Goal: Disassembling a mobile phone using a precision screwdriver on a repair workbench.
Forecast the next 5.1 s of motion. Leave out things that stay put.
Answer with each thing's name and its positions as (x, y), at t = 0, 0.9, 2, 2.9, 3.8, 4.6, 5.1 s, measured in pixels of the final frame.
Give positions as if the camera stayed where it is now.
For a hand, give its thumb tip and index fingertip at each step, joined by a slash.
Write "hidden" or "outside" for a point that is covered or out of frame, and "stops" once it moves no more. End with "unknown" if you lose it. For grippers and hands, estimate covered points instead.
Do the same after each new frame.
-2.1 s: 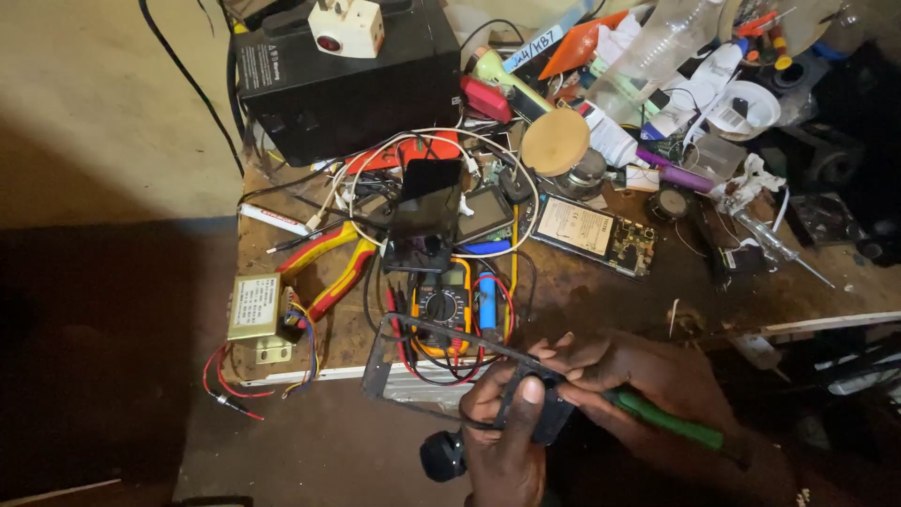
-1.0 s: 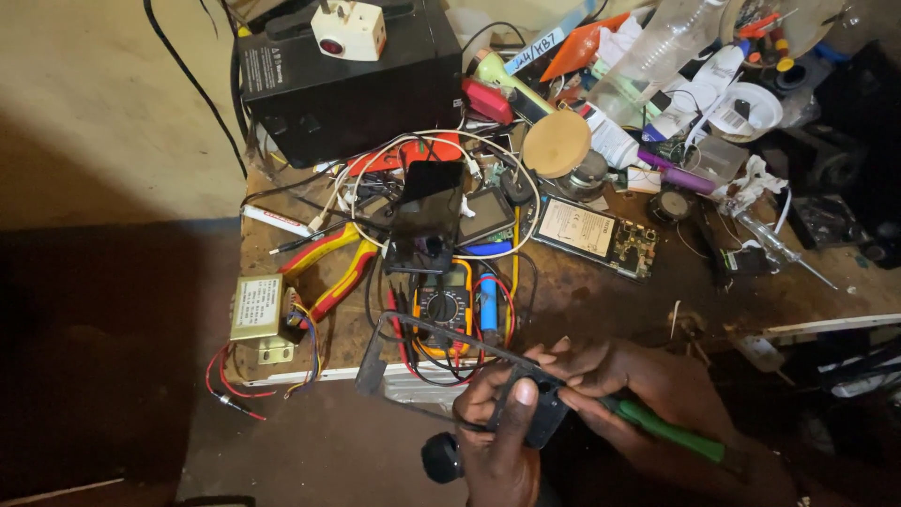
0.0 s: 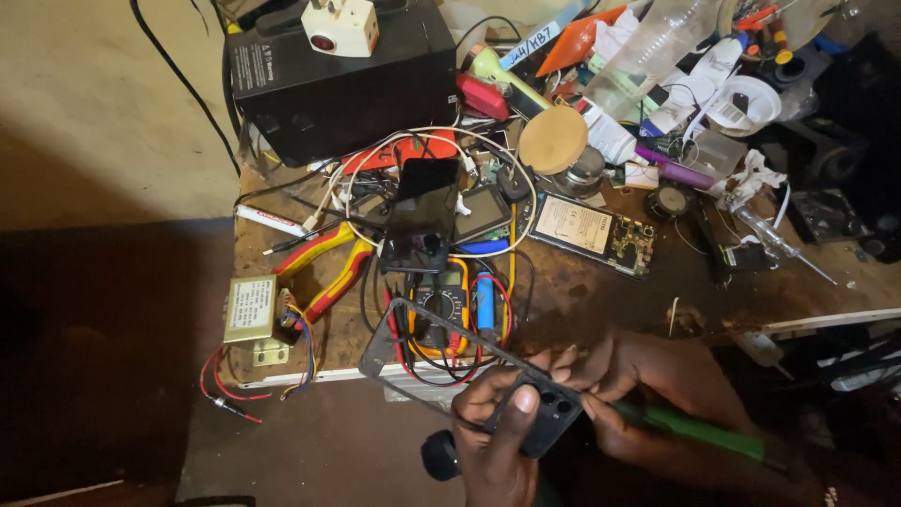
green precision screwdriver: (683, 425) (713, 354) (639, 348) (640, 338) (624, 323) (631, 315) (637, 321)
left hand: (530, 398)/(525, 374) (521, 387)/(538, 369) (527, 387)/(543, 386) (535, 390)/(548, 386) (534, 397)/(550, 395) (541, 399)/(560, 393) (542, 397)/(557, 384)
right hand: (584, 409)/(607, 416) (645, 340)/(643, 388) (577, 385)/(587, 368) (577, 372)/(589, 352) (579, 371)/(587, 349) (580, 356)/(589, 333) (587, 367)/(598, 344)

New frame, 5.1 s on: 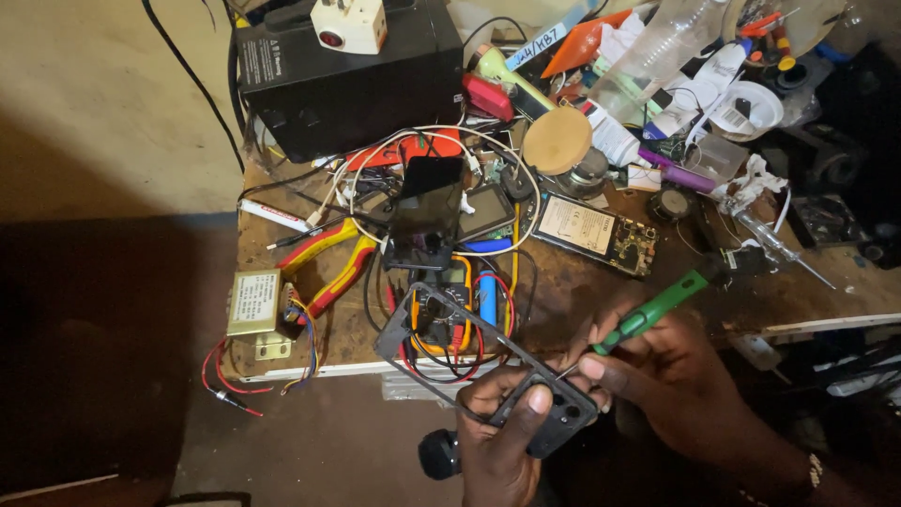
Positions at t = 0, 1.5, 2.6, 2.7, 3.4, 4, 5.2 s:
dark grey phone back frame: (486, 369) (507, 366) (624, 369) (628, 359) (604, 344) (587, 367) (605, 349)
green precision screwdriver: (639, 320) (663, 310) (824, 280) (826, 278) (754, 330) (881, 309) (783, 369)
left hand: (545, 393)/(559, 380) (560, 390)/(558, 371) (685, 406)/(659, 334) (682, 396)/(657, 329) (661, 381)/(662, 345) (635, 401)/(649, 357) (660, 385)/(657, 367)
right hand: (589, 364)/(600, 342) (618, 349)/(622, 334) (751, 324)/(761, 301) (752, 326)/(755, 303) (691, 363)/(698, 352) (783, 343)/(781, 333) (696, 383)/(717, 371)

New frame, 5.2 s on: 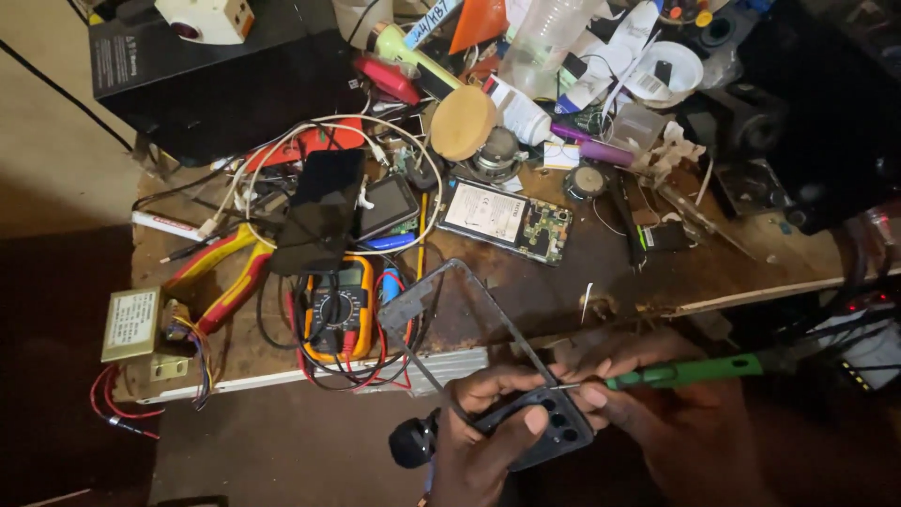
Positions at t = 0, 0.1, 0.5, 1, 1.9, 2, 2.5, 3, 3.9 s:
dark grey phone back frame: (487, 363) (486, 366) (483, 368) (487, 367) (462, 365) (454, 364) (448, 364) (451, 360) (454, 357)
green precision screwdriver: (673, 373) (673, 373) (684, 400) (683, 397) (660, 454) (664, 456) (664, 480) (674, 462) (669, 430)
left hand: (537, 403)/(544, 378) (538, 406)/(543, 382) (536, 407)/(544, 375) (543, 405)/(546, 381) (517, 395)/(529, 357) (504, 388)/(519, 351) (499, 393)/(529, 358) (504, 385)/(517, 382) (500, 384)/(510, 371)
right hand: (589, 392)/(608, 379) (590, 393)/(610, 378) (588, 412)/(606, 408) (590, 402)/(607, 395) (570, 369)/(560, 389) (606, 406)/(568, 370) (585, 440)/(590, 440) (568, 393)/(540, 368) (576, 410)/(611, 412)

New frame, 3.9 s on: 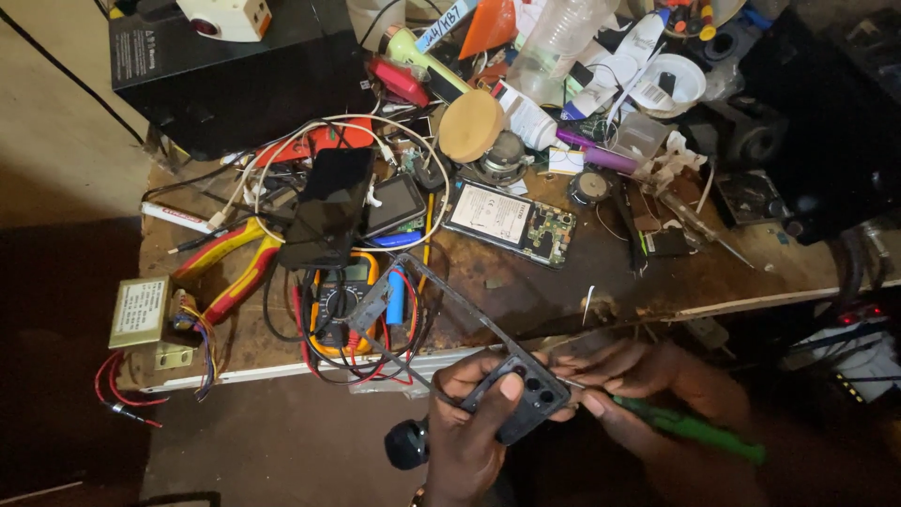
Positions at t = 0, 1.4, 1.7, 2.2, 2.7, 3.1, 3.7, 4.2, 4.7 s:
left hand: (508, 376)/(517, 365) (515, 374)/(537, 371) (514, 374)/(536, 371) (516, 377)/(537, 369) (514, 373)/(525, 360) (514, 374)/(527, 366) (519, 373)/(534, 368) (523, 371)/(535, 376) (523, 367)/(539, 361)
right hand: (583, 401)/(618, 403) (590, 403)/(626, 399) (590, 393)/(605, 398) (580, 398)/(607, 405) (590, 401)/(616, 394) (579, 407)/(610, 418) (581, 394)/(616, 398) (604, 392)/(601, 369) (577, 391)/(589, 405)

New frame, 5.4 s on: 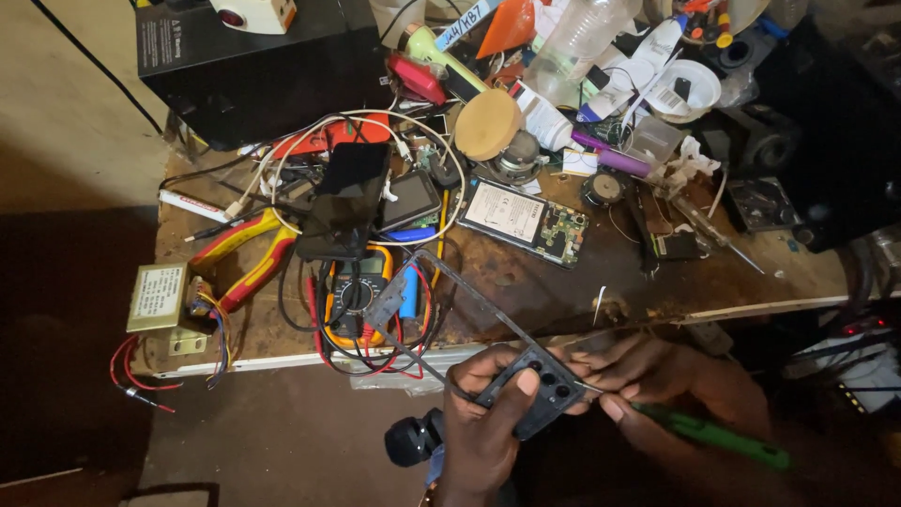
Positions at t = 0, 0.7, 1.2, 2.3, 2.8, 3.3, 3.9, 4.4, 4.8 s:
dark grey phone back frame: (476, 345) (474, 342) (464, 342) (485, 341) (491, 342) (483, 341) (469, 342) (494, 351) (484, 356)
green precision screwdriver: (697, 430) (678, 430) (730, 413) (639, 429) (639, 439) (653, 446) (689, 437) (660, 418) (623, 385)
left hand: (532, 369)/(548, 369) (530, 368)/(541, 370) (523, 373)/(539, 363) (553, 376)/(552, 369) (551, 381)/(555, 380) (527, 375)/(538, 366) (518, 374)/(525, 360) (524, 396)/(533, 350) (541, 389)/(552, 332)
right hand: (606, 402)/(617, 400) (588, 389)/(594, 392) (653, 370)/(634, 352) (582, 394)/(581, 378) (593, 403)/(595, 394) (599, 404)/(596, 401) (622, 381)/(620, 379) (581, 401)/(581, 397) (587, 396)/(582, 388)

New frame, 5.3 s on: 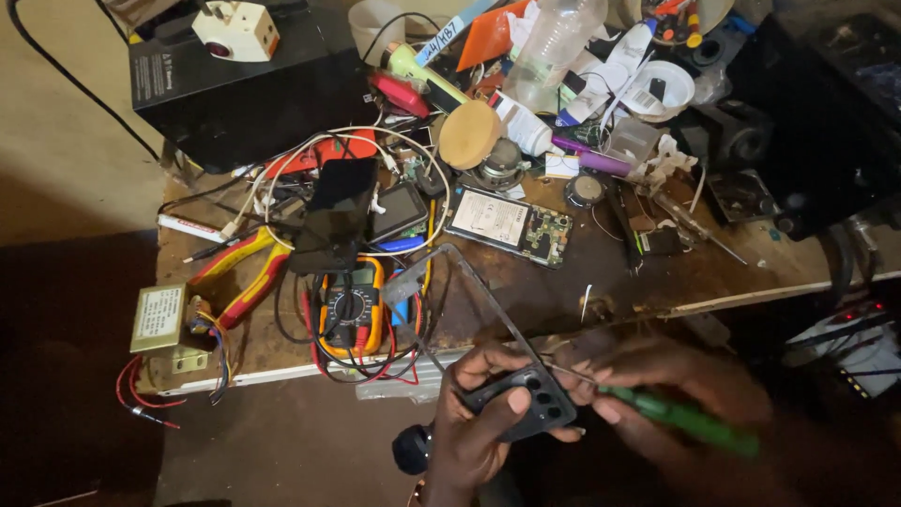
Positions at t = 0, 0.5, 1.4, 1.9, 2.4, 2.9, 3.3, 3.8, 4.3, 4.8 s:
dark grey phone back frame: (479, 344) (479, 344) (477, 341) (484, 345) (483, 343) (481, 344) (481, 347) (476, 334) (546, 258) (570, 237)
green precision screwdriver: (667, 413) (658, 439) (660, 436) (664, 417) (686, 406) (680, 407) (691, 358) (598, 377) (709, 338) (744, 326)
left hand: (522, 395)/(522, 370) (525, 386)/(524, 369) (524, 385)/(530, 362) (536, 394)/(539, 378) (536, 391)/(539, 369) (532, 393)/(536, 371) (494, 348)/(525, 329) (509, 350)/(527, 320) (439, 342)/(529, 298) (510, 364)/(515, 292)
right hand: (603, 407)/(604, 383) (598, 424)/(583, 398) (595, 414)/(580, 403) (600, 412)/(593, 398) (611, 395)/(606, 382) (605, 398)/(598, 383) (636, 346)/(626, 336) (547, 383)/(538, 359) (634, 327)/(632, 314) (665, 309)/(663, 297)

